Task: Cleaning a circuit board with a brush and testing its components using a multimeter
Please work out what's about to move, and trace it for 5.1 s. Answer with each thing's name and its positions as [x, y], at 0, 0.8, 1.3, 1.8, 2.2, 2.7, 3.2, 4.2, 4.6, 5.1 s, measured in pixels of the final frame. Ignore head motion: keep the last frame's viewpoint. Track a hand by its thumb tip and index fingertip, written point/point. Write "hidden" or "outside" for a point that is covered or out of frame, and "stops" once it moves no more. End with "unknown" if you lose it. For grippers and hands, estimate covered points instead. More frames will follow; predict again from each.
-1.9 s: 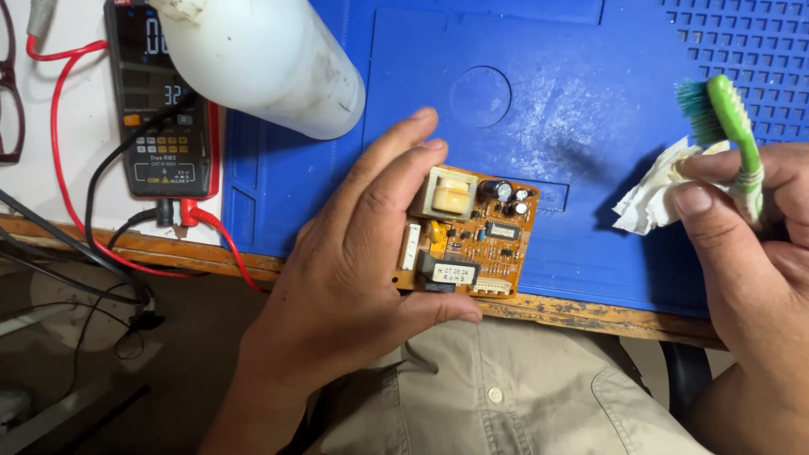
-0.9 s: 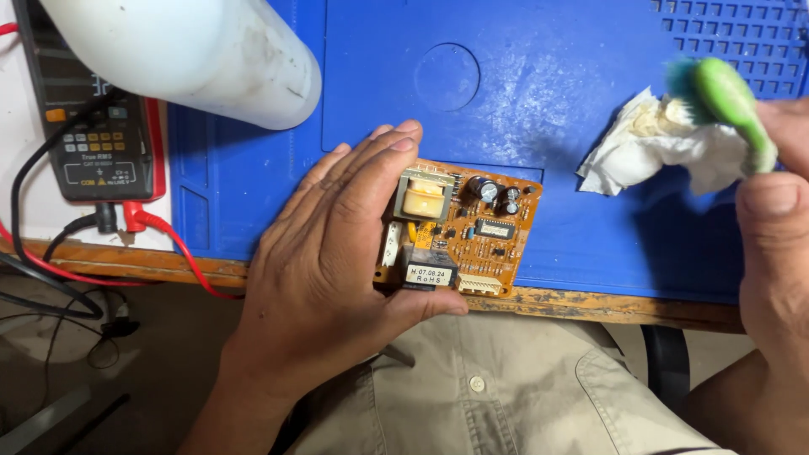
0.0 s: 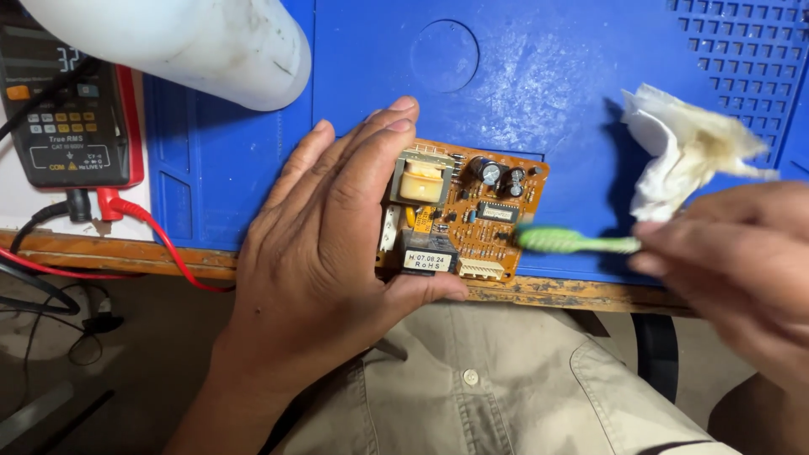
orange and green circuit board: [465, 212] [461, 209] [485, 202] [486, 203] [485, 201] [478, 198] stops
green toothbrush: [626, 245] [619, 255] [576, 251] [615, 236] [596, 247] [582, 261] [589, 253] [578, 247] [599, 278] [572, 274]
crumpled stained white tissue: [683, 145] [751, 101] stops
left hand: [480, 299]/[401, 136] [466, 302]/[403, 111] [448, 262]/[479, 87] [450, 266]/[482, 95] [449, 263]/[482, 96] [470, 272]/[431, 124] [469, 280]/[436, 126] [469, 281]/[435, 117] [478, 292]/[430, 124] [472, 307]/[428, 122]
right hand: [640, 263]/[633, 219] [635, 266]/[633, 244] [600, 237]/[587, 228] [621, 232]/[610, 215] [621, 241]/[614, 230] [600, 276]/[608, 243] [609, 267]/[611, 231] [609, 269]/[602, 233] [616, 289]/[627, 265] [594, 285]/[594, 260]

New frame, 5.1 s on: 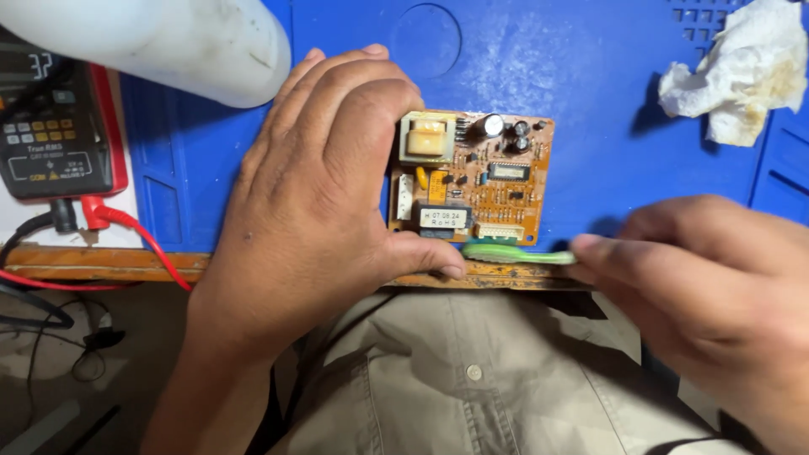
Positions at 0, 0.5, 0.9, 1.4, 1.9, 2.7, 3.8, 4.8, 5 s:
green toothbrush: [566, 258] [632, 256] [608, 228] [605, 196] [671, 167] [645, 198] [617, 242] [584, 222] [606, 210]
left hand: [468, 296]/[411, 110] [465, 286]/[414, 116] [480, 274]/[427, 117] [480, 279]/[431, 114] [480, 278]/[428, 112] [477, 277]/[432, 112] [476, 278]/[432, 110] [485, 273]/[431, 126] [485, 276]/[429, 128]
right hand: [589, 268]/[587, 242] [650, 275]/[652, 237] [621, 246]/[629, 214] [616, 213]/[630, 183] [668, 188]/[683, 154] [657, 207]/[667, 171] [642, 253]/[636, 217] [602, 241]/[604, 211] [611, 232]/[617, 197]

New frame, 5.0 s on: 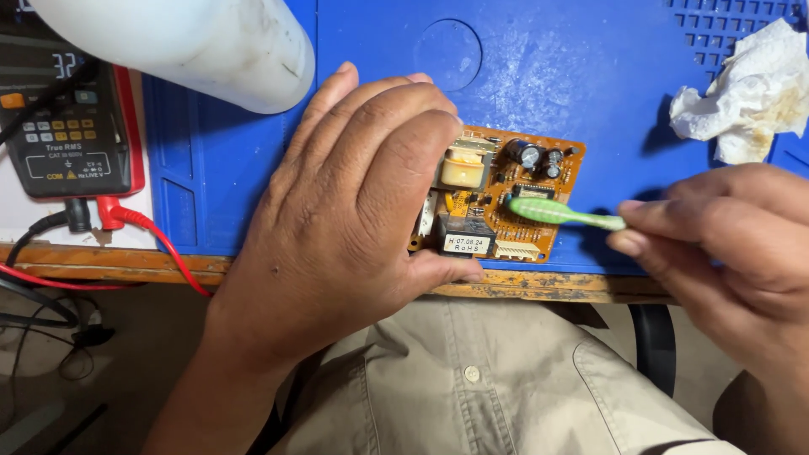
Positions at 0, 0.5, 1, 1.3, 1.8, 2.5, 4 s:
green toothbrush: [611, 222] [617, 200] [650, 215] [635, 203] [637, 205] [632, 249] [658, 273]
right hand: [615, 244]/[623, 210] [621, 220]/[632, 190] [650, 230]/[656, 195] [636, 221]/[650, 190] [632, 222]/[645, 188] [641, 272]/[626, 233] [666, 290]/[647, 256]

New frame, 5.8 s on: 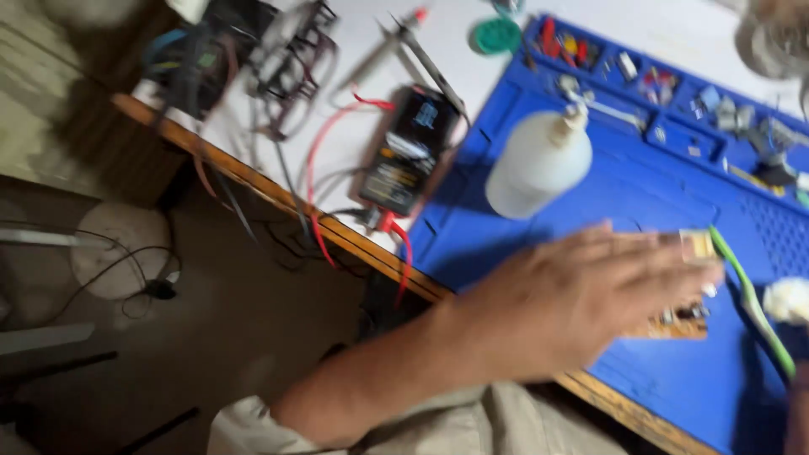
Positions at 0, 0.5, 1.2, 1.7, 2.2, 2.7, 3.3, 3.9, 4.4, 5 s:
red-tipped grey multimeter probe: [383, 51] [448, 158] [583, 382] [592, 340] [585, 304] [591, 263] [599, 287] [612, 306] [612, 300] [625, 288]
black-tipped grey multimeter probe: [427, 63] [427, 63] outside [789, 451] [755, 419] [727, 381] [710, 342] [721, 352] [715, 353] [705, 331]
left hand: [605, 286]/[710, 273] [390, 51]/[416, 36] [541, 410]/[593, 399] [567, 358]/[611, 348] [609, 329]/[624, 286] [624, 269]/[612, 267] [591, 291]/[619, 262] [627, 315]/[628, 281] [612, 297]/[631, 273] [645, 303]/[632, 271]

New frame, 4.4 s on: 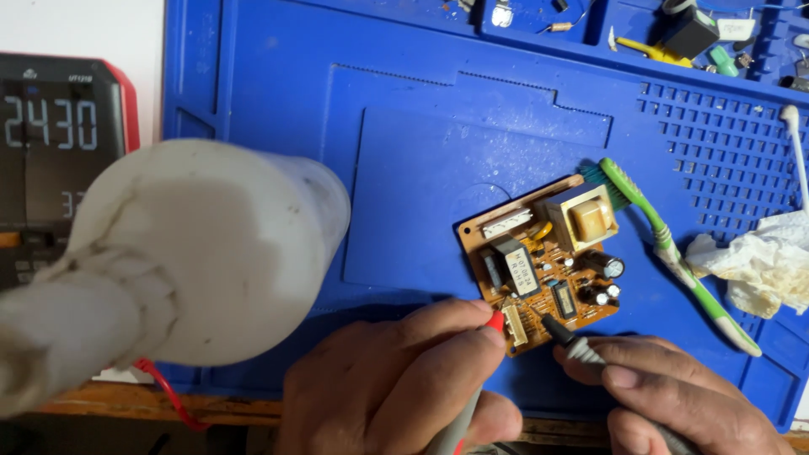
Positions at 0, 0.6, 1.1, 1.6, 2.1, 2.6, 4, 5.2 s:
orange and green circuit board: [540, 265] [540, 265] [540, 265] [540, 265] [540, 265] [560, 273] [543, 308] [543, 308]
red-tipped grey multimeter probe: [466, 407] [490, 412] [462, 425] [385, 443] [430, 368] [502, 298] [557, 356] [573, 392]
black-tipped grey multimeter probe: [619, 385] [635, 291] [696, 379] [666, 409] [589, 388] [675, 353] [623, 359] [617, 355]
left hand: [473, 362]/[487, 338] [512, 406]/[480, 376] [524, 378]/[485, 360] [460, 437]/[462, 345] [483, 374]/[481, 323] [547, 295]/[547, 259] [622, 410]/[581, 352] [626, 435]/[596, 415]
right hand: [624, 428]/[608, 368] [539, 316]/[520, 280] [639, 386]/[629, 347] [628, 425]/[619, 383] outside/[588, 442] [672, 431]/[680, 371] [612, 390]/[610, 332] [617, 402]/[608, 336]

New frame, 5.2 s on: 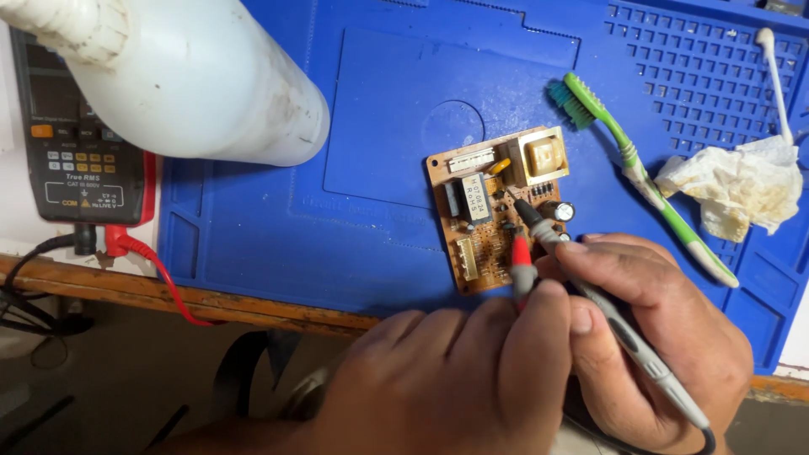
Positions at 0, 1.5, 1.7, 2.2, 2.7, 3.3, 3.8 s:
orange and green circuit board: [499, 209] [557, 259] [556, 256] [536, 238] [517, 230] stops
red-tipped grey multimeter probe: [523, 276] [429, 242] [429, 254] [394, 268] [355, 337] [364, 380] [376, 343]
black-tipped grey multimeter probe: [613, 318] [671, 294] [683, 306] [666, 293] [630, 278] [634, 268] [652, 274]
left hand: [568, 308]/[545, 298] [506, 253]/[508, 224] [512, 268]/[514, 240] [447, 257]/[459, 223] [382, 299]/[392, 239] [446, 344]/[452, 294] [470, 311]/[480, 231]
right hand: [578, 307]/[575, 251] [593, 304]/[689, 217] [590, 301]/[689, 224] [585, 282]/[642, 203] [573, 272]/[624, 186] [579, 264]/[639, 186] [600, 271]/[662, 193]

